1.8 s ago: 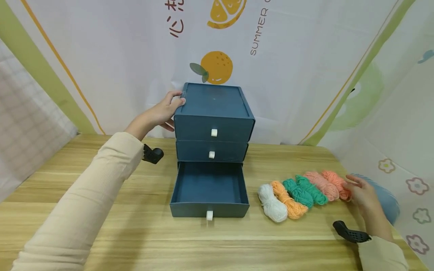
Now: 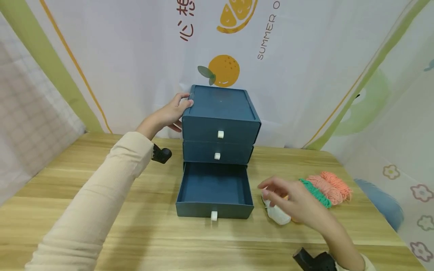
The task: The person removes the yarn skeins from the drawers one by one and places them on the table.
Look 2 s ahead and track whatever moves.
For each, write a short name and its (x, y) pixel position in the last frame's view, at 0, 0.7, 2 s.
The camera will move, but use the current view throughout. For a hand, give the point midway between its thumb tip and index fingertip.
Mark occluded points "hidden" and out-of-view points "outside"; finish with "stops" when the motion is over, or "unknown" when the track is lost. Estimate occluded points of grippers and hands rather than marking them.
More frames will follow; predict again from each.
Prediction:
blue drawer with white knob: (215, 197) (215, 197) (215, 173)
right hand: (258, 191) (207, 220) (208, 189)

